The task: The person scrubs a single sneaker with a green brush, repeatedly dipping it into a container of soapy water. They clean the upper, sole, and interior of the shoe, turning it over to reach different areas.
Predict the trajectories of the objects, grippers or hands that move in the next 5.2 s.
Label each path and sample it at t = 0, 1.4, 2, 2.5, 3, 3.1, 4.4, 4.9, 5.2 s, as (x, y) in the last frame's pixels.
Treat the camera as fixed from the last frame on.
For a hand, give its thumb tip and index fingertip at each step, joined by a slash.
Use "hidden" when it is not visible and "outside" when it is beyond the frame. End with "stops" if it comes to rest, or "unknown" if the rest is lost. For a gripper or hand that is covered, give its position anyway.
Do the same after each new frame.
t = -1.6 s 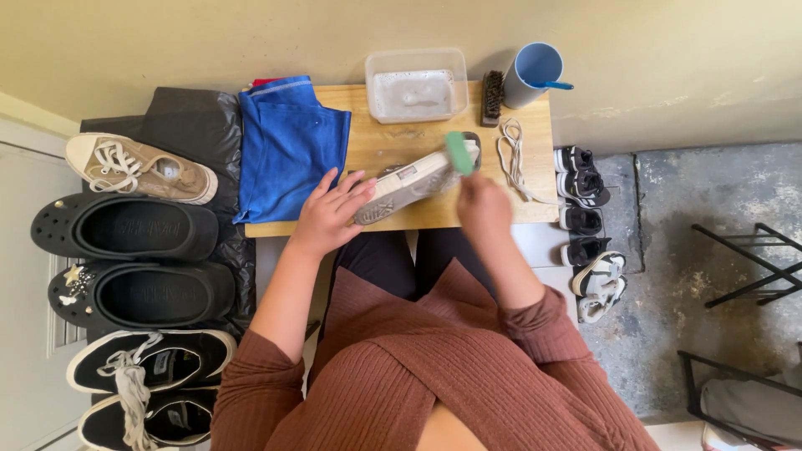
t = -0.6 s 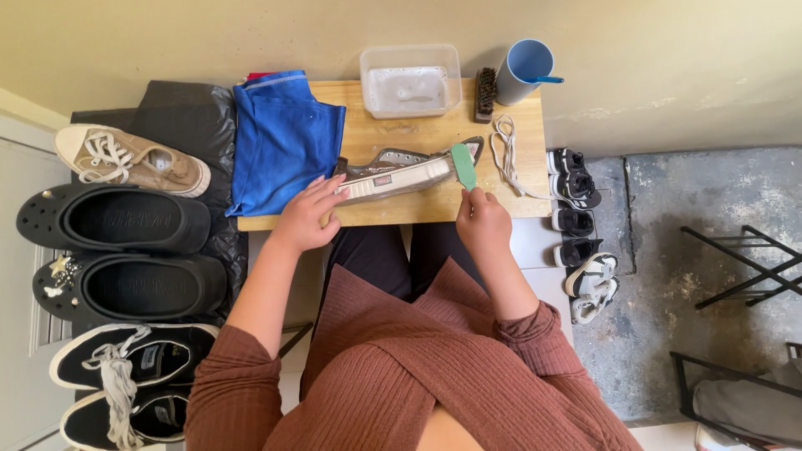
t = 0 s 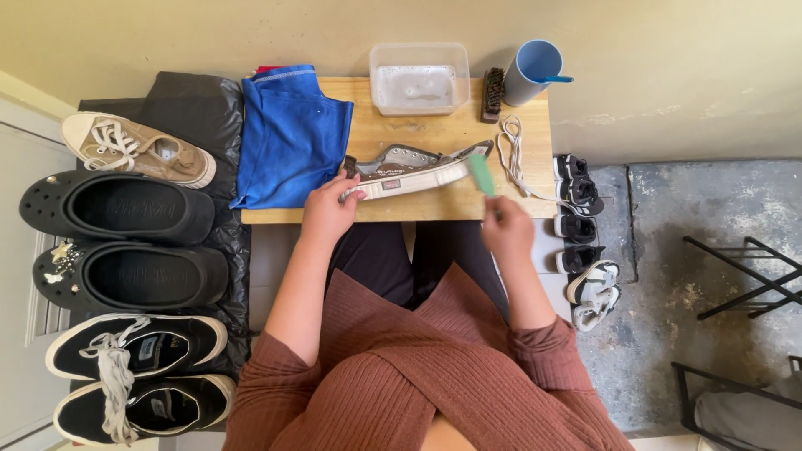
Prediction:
green scrub brush: (482, 177) (486, 169) (492, 163) (442, 182) (483, 160) (477, 161) (492, 168) (498, 164) (484, 159)
right hand: (487, 202)/(489, 209) (489, 196)/(491, 206) (497, 187)/(496, 198) (452, 208)/(458, 221) (484, 184)/(489, 194) (479, 189)/(484, 200) (495, 193)/(494, 207) (507, 187)/(511, 191) (491, 183)/(500, 190)

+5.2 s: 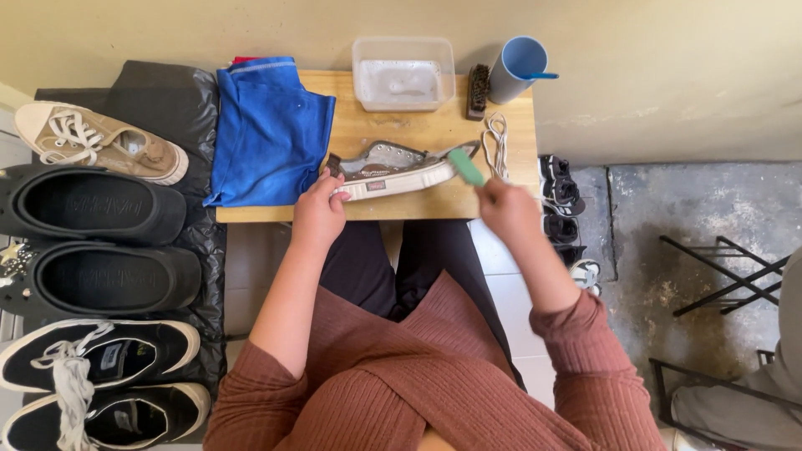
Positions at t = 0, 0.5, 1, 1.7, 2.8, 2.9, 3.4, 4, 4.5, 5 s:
green scrub brush: (466, 169) (462, 163) (430, 172) (390, 183) (436, 171) (445, 167) (378, 177) (395, 172) (425, 174) (451, 181)
left hand: (347, 192)/(344, 184) (345, 190)/(343, 181) (348, 188)/(345, 180) (347, 186)/(344, 179) (348, 186)/(344, 179) (347, 187)/(344, 180) (338, 185)/(327, 167) (340, 183)/(332, 167) (336, 189)/(334, 179) (346, 192)/(332, 189)
right hand: (474, 193)/(483, 200) (469, 190)/(476, 194) (436, 215)/(442, 200) (404, 227)/(408, 207) (450, 209)/(455, 195) (453, 207)/(459, 196) (391, 209)/(390, 207) (408, 210)/(414, 194) (431, 212)/(436, 205) (455, 211)/(462, 226)

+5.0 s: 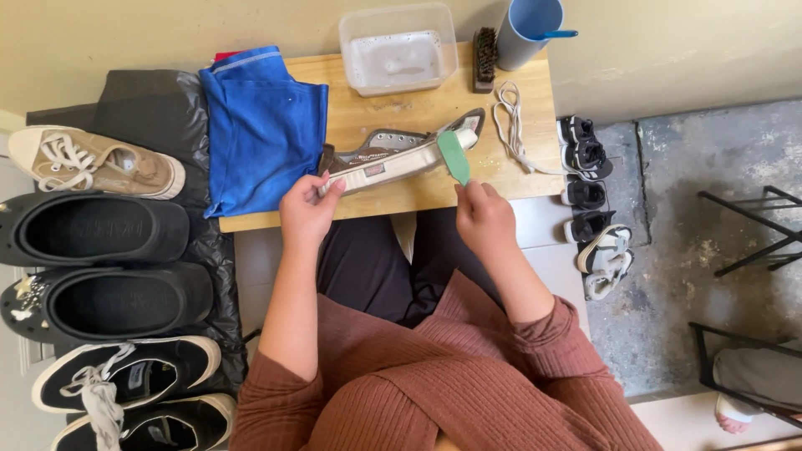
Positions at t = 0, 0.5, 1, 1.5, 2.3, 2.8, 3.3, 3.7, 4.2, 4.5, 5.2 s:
green scrub brush: (454, 158) (488, 154) (498, 153) (502, 165) (465, 146) (491, 99) (431, 61) (450, 40) (435, 66) (391, 137) (412, 134)
left hand: (341, 182)/(327, 181) (346, 183)/(331, 182) (349, 184)/(331, 180) (363, 196)/(327, 165) (369, 202)/(322, 164) (383, 136)/(379, 122) (372, 117)/(376, 125) stops
right hand: (460, 190)/(469, 205) (495, 183)/(497, 195) (509, 183)/(509, 194) (506, 188)/(509, 204) (476, 169)/(480, 181) (505, 136)/(510, 134) (448, 66)/(453, 67) (470, 64)/(480, 61) (460, 90)/(464, 77) (420, 135)/(427, 132) (440, 137)/(445, 135)

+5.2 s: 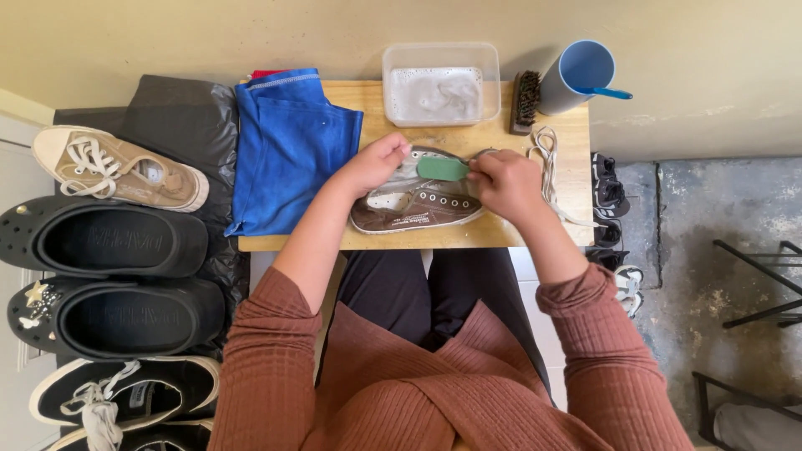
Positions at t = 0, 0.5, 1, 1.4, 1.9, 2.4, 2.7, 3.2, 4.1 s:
brown unlaced sneaker: (421, 198) (418, 198) (413, 199) (414, 200) (415, 200) (419, 200) (420, 201) (419, 197) (413, 183)
green scrub brush: (442, 169) (455, 178) (434, 167) (436, 162) (443, 175) (405, 186) (399, 190) (448, 172) (446, 166)
right hand: (470, 175)/(476, 174) (487, 179)/(489, 183) (465, 171)/(466, 171) (461, 173)/(467, 173) (481, 179)/(483, 190) (442, 181)/(438, 185) (435, 182)/(432, 191) (479, 168)/(482, 167) (479, 165)/(481, 165)

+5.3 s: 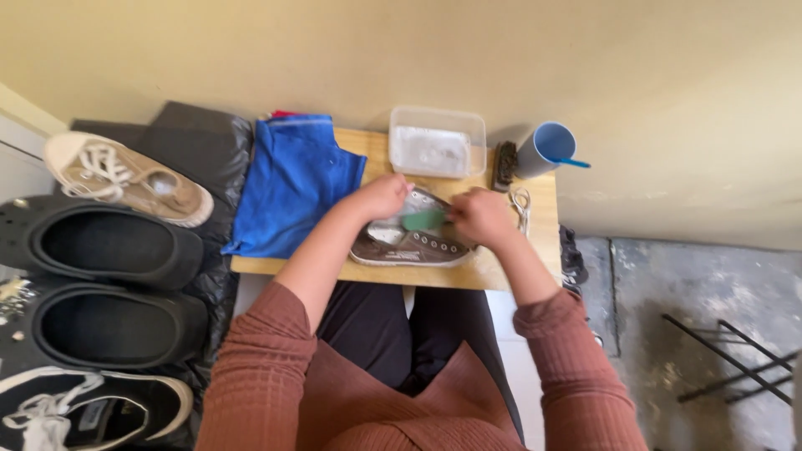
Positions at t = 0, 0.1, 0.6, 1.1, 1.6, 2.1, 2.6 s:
brown unlaced sneaker: (415, 236) (414, 235) (418, 237) (428, 232) (421, 222) (415, 214) (413, 215)
green scrub brush: (425, 219) (447, 221) (466, 205) (459, 150) (471, 127) (461, 141) (468, 188)
left hand: (408, 193)/(404, 200) (410, 194)/(405, 202) (409, 196)/(404, 202) (408, 201)/(408, 191) (398, 243)/(415, 215) (422, 263)/(413, 247) (412, 249)/(403, 239)
right hand: (449, 216)/(460, 215) (474, 215)/(479, 217) (501, 209)/(498, 211) (482, 168)/(478, 164) (483, 147)/(489, 152) (474, 160)/(480, 164) (488, 212)/(490, 213)

